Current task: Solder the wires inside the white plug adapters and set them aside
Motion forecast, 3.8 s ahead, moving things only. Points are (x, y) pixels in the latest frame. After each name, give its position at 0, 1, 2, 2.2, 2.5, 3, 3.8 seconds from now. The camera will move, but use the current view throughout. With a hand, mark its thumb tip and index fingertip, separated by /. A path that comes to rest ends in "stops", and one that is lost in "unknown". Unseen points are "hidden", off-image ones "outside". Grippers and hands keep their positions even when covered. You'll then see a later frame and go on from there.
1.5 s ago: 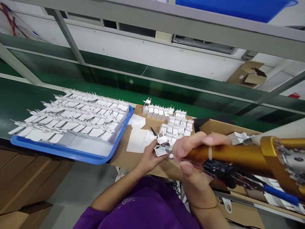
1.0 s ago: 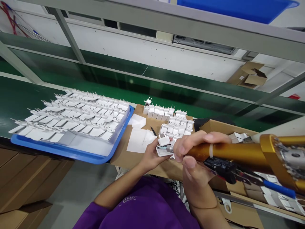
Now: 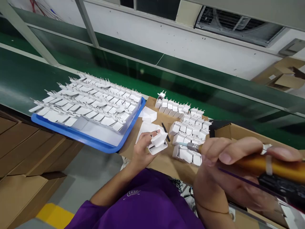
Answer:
gold soldering tool: (257, 167) (253, 133) (261, 135) (251, 137) (244, 136) (236, 115) (219, 117)
white plug adapter: (158, 144) (159, 129) (151, 143) (150, 147) (152, 151) (150, 151) (139, 148)
left hand: (162, 146)/(159, 134) (167, 134)/(162, 123) (157, 143)/(155, 137) (155, 148)/(153, 139) (156, 153)/(156, 142) (154, 152)/(153, 145) (142, 150)/(142, 144)
right hand: (245, 180)/(278, 158) (214, 140)/(249, 112) (215, 143)/(250, 116) (213, 143)/(250, 116) (212, 142)/(249, 114) (210, 119)/(230, 100) (173, 126)/(169, 120)

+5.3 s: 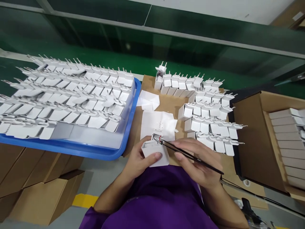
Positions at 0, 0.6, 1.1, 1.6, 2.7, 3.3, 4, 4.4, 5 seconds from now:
white plug adapter: (155, 151) (157, 151) (156, 151) (155, 145) (157, 145) (158, 122) (164, 122) (162, 119) (161, 125)
black tweezers: (191, 156) (183, 153) (180, 154) (191, 149) (191, 147) (179, 152) (177, 142) (184, 142) (171, 139)
left hand: (161, 153)/(159, 143) (165, 155)/(161, 142) (164, 153)/(159, 142) (162, 149)/(157, 139) (156, 145)/(159, 135) (151, 123)/(158, 116) (157, 121)/(158, 122) (153, 118)/(155, 120) (153, 125)/(156, 128)
right hand: (176, 152)/(174, 144) (172, 149)/(170, 143) (173, 150)/(167, 145) (178, 145)/(177, 140) (179, 143)/(178, 139) (178, 149)/(175, 140) (172, 144)/(176, 130) (180, 144)/(185, 131) (171, 143)/(175, 127)

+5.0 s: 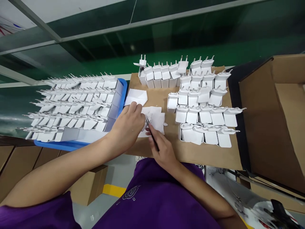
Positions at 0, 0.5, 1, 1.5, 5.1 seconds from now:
white plug adapter: (144, 121) (133, 116) (143, 136) (141, 145) hidden
black tweezers: (152, 134) (158, 148) hidden hidden (154, 153)
left hand: (134, 122)/(139, 125) (136, 121)/(138, 110) (151, 143)/(147, 127) (150, 154)/(148, 133) (87, 139)/(84, 136)
right hand: (153, 138)/(151, 122) (156, 150)/(148, 138) (161, 152)/(151, 145) (154, 131)/(148, 116) (175, 141)/(169, 127)

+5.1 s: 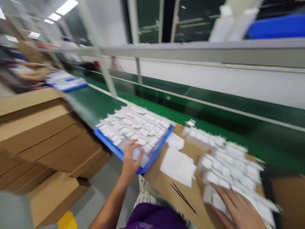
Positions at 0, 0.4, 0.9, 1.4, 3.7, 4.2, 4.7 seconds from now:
white plug adapter: (214, 197) (220, 199) (216, 203) (205, 200) (187, 179) (187, 173) (190, 174)
left hand: (143, 150)/(142, 147) (152, 153)/(150, 150) (177, 175)/(180, 173) (199, 204)/(211, 188) (191, 183)/(192, 173) (191, 183)/(188, 164) (195, 180)/(191, 165)
right hand: (213, 198)/(209, 182) (220, 206)/(215, 188) (217, 206)/(210, 190) (214, 221)/(212, 188) (299, 157)/outside (262, 164)/(292, 152) (257, 176)/(283, 167)

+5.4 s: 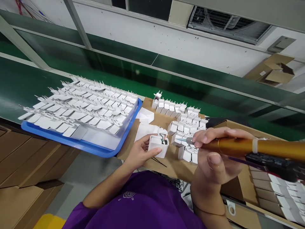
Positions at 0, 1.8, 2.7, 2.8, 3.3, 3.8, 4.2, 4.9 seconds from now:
gold soldering tool: hidden hidden (261, 146) (250, 133) (247, 112) (234, 120) stops
white plug adapter: (158, 146) (174, 148) (157, 143) (154, 143) (152, 145) (150, 147) (142, 149) (147, 155)
black tweezers: (159, 162) (159, 162) (159, 162) (159, 162) (159, 162) (159, 156) (159, 152) (174, 149)
left hand: (162, 149)/(161, 138) (182, 159)/(174, 141) (161, 144)/(158, 135) (157, 144)/(155, 135) (155, 148)/(152, 137) (153, 149)/(150, 139) (145, 148)/(142, 140) (149, 158)/(147, 146)
right hand: (208, 152)/(231, 134) (203, 164)/(232, 148) (238, 152)/(238, 127) (234, 139)/(237, 119) (223, 113)/(246, 107) (161, 154)/(160, 149) (161, 155)/(160, 153) (171, 153)/(178, 136)

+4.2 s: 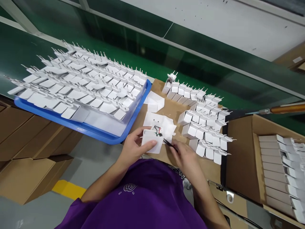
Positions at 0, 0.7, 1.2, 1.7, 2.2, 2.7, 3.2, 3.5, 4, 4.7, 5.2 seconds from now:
white plug adapter: (152, 141) (157, 146) (157, 145) (160, 147) (160, 148) (159, 147) (157, 145) (156, 144) (159, 127) (161, 127) (169, 147)
black tweezers: (169, 144) (196, 146) (209, 168) (192, 157) (187, 155) (186, 152) (189, 152) (188, 152) (186, 140) (198, 147) (193, 144)
left hand: (157, 140)/(153, 130) (160, 150)/(157, 136) (161, 147)/(156, 135) (165, 149)/(159, 137) (166, 151)/(160, 138) (165, 149)/(159, 138) (163, 146)/(157, 136) (160, 145)/(156, 134) (157, 130)/(165, 123) (164, 133)/(166, 123) (168, 149)/(168, 136)
right hand: (171, 147)/(170, 144) (188, 149)/(202, 131) (199, 173)/(198, 162) (179, 153)/(183, 146) (177, 150)/(178, 146) (176, 148)/(177, 147) (178, 148)/(181, 146) (178, 147)/(180, 145) (180, 139)/(181, 129) (193, 147)/(188, 140) (184, 140)/(179, 140)

